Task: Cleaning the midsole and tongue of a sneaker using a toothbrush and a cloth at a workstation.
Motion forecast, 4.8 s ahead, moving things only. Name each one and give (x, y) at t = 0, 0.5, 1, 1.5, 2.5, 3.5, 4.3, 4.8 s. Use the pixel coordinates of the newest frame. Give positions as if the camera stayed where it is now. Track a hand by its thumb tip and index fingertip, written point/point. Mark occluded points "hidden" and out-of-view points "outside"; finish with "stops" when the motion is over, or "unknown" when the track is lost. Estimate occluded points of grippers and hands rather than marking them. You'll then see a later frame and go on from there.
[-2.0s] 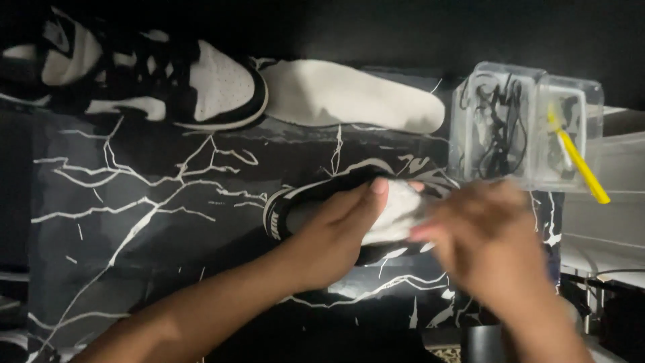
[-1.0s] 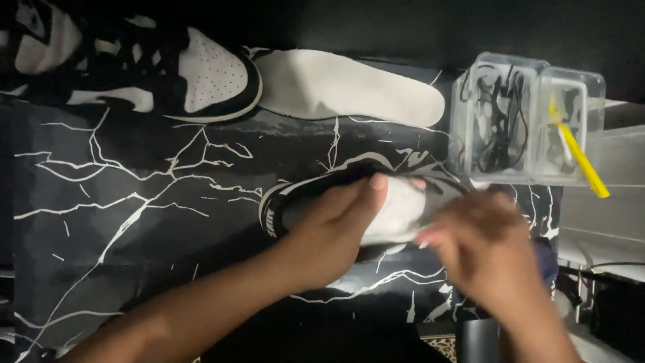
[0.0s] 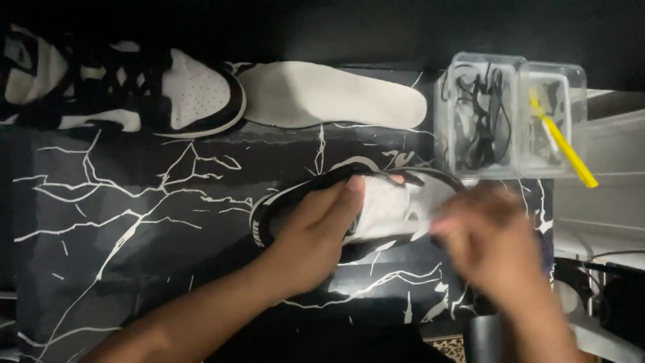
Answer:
unlaced black and white sneaker: (358, 214) (360, 215) (368, 214) (367, 212) (371, 212) (374, 213) (363, 219) (365, 218)
white and green toothbrush: (421, 227) (435, 223) (427, 236) (423, 227) (398, 238) (395, 236) (386, 227) (393, 227)
left hand: (358, 178)/(401, 183) (374, 198)/(401, 189) (379, 197)/(402, 182) (381, 197)/(400, 180) (386, 199)/(403, 180) (388, 199)/(405, 174) (354, 189)/(406, 184) (369, 197)/(403, 176)
right hand: (439, 219)/(437, 231) (444, 222)/(449, 223) (438, 235)/(437, 242) (436, 241)/(434, 250) (410, 256)/(406, 279) (404, 252)/(404, 276) (398, 241)/(391, 239) (400, 246)/(406, 259)

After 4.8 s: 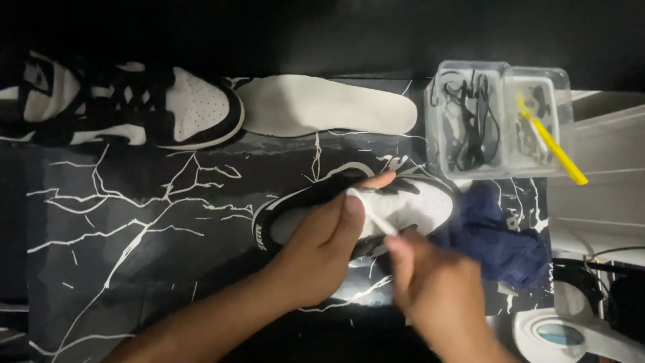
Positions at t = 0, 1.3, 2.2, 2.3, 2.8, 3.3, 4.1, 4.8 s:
white and green toothbrush: (387, 228) (399, 211) (393, 227) (400, 220) (410, 220) (564, 174) (509, 117) (502, 183)
left hand: (357, 196)/(392, 177) (360, 192)/(390, 170) (353, 186)/(389, 171) (356, 186)/(388, 166) (352, 183)/(388, 164) (388, 223)/(388, 155) (391, 224)/(396, 161) (364, 186)/(384, 155)
right hand: (394, 246)/(402, 259) (407, 229)/(407, 238) (401, 244)/(403, 257) (408, 237)/(406, 251) (424, 236)/(411, 235) (588, 188)/(588, 194) (523, 128)/(531, 128) (527, 201)/(528, 194)

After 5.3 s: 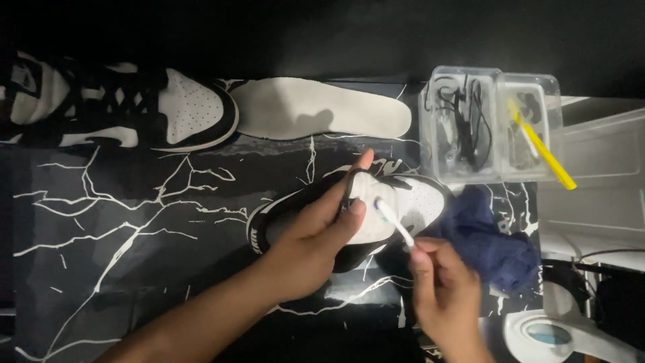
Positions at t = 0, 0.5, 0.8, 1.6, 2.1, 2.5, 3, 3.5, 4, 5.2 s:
white and green toothbrush: (408, 239) (389, 264) (410, 248) (432, 230) (434, 219) (439, 216) (419, 232) (409, 228) (413, 241) (393, 236)
left hand: (362, 205)/(368, 154) (355, 198)/(369, 155) (354, 196)/(370, 155) (360, 195)/(370, 152) (360, 193)/(373, 153) (358, 195)/(370, 154) (355, 198)/(372, 154) (347, 191)/(371, 155) stops
right hand: (417, 254)/(411, 252) (397, 280)/(392, 273) (415, 266)/(406, 265) (465, 232)/(452, 225) (454, 220)/(450, 222) (455, 216)/(451, 217) (430, 249)/(425, 239) (417, 240)/(417, 230) (427, 252)/(422, 245) (395, 243)/(395, 246)

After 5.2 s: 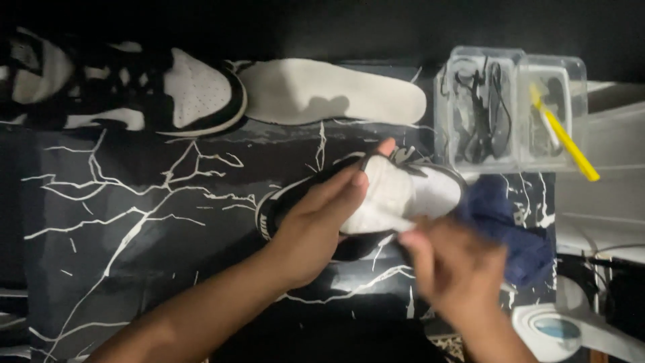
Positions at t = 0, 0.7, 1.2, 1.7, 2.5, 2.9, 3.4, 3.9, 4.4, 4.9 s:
white and green toothbrush: (405, 226) (424, 190) (412, 184) (418, 190) (413, 210) (434, 210) (420, 221) (416, 218) (408, 232) (402, 249)
left hand: (363, 176)/(390, 146) (368, 175)/(395, 145) (366, 179)/(392, 152) (366, 178)/(392, 149) (372, 188)/(393, 148) (367, 180)/(393, 147) (383, 185)/(402, 146) (383, 187)/(405, 153) (377, 179)/(400, 148) (376, 178)/(399, 145)
right hand: (407, 233)/(407, 236) (436, 206)/(431, 210) (421, 200)/(415, 205) (426, 208)/(423, 212) (420, 228)/(414, 225) (446, 226)/(433, 238) (431, 234)/(421, 247) (429, 236)/(416, 241) (422, 253)/(408, 252) (413, 263)/(405, 266)

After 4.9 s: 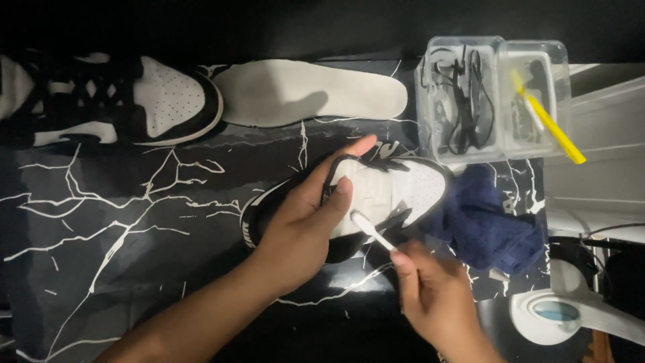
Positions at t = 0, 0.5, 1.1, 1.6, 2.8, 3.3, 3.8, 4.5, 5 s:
white and green toothbrush: (389, 246) (409, 232) (406, 217) (420, 217) (408, 213) (412, 216) (399, 218) (419, 225) (403, 208)
left hand: (348, 177)/(374, 141) (346, 178)/(370, 143) (355, 185)/(366, 134) (356, 187)/(367, 137) (354, 184)/(368, 136) (354, 185)/(367, 138) (355, 187)/(368, 139) (359, 184)/(372, 138) (361, 186)/(372, 140)
right hand: (400, 259)/(394, 263) (419, 245)/(411, 244) (428, 215)/(420, 224) (435, 217)/(436, 215) (425, 213)/(424, 219) (427, 222)/(424, 224) (416, 221)/(415, 227) (428, 229)/(433, 233) (420, 224)/(407, 216)

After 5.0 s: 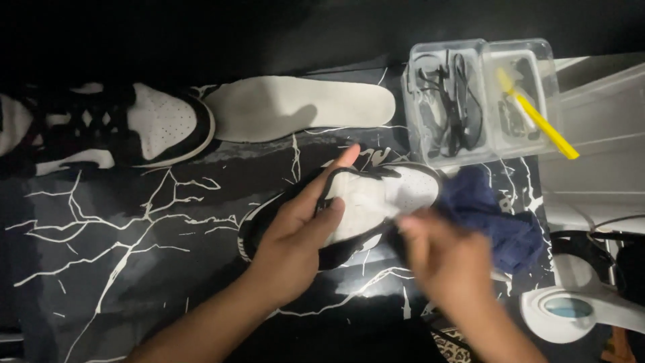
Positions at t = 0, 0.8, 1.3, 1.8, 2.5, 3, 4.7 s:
unlaced black and white sneaker: (340, 216) (341, 218) (343, 218) (341, 222) (327, 231) (321, 230) (331, 238)
white and green toothbrush: (395, 214) (549, 137) (533, 125) stops
navy blue cloth: (489, 219) (489, 219) (489, 219) (470, 209) (367, 235) (347, 268) (476, 252)
left hand: (342, 199)/(355, 152) (350, 204)/(361, 154) (349, 200)/(364, 156) (344, 206)/(361, 158) (325, 211)/(337, 163) (310, 192)/(343, 160) (320, 202)/(352, 178)
right hand: (413, 229)/(400, 222) (570, 148)/(572, 150) (579, 171)/(584, 178) (455, 239)/(475, 201) (354, 259)/(352, 205) (351, 325)/(322, 290) (437, 251)/(468, 244)

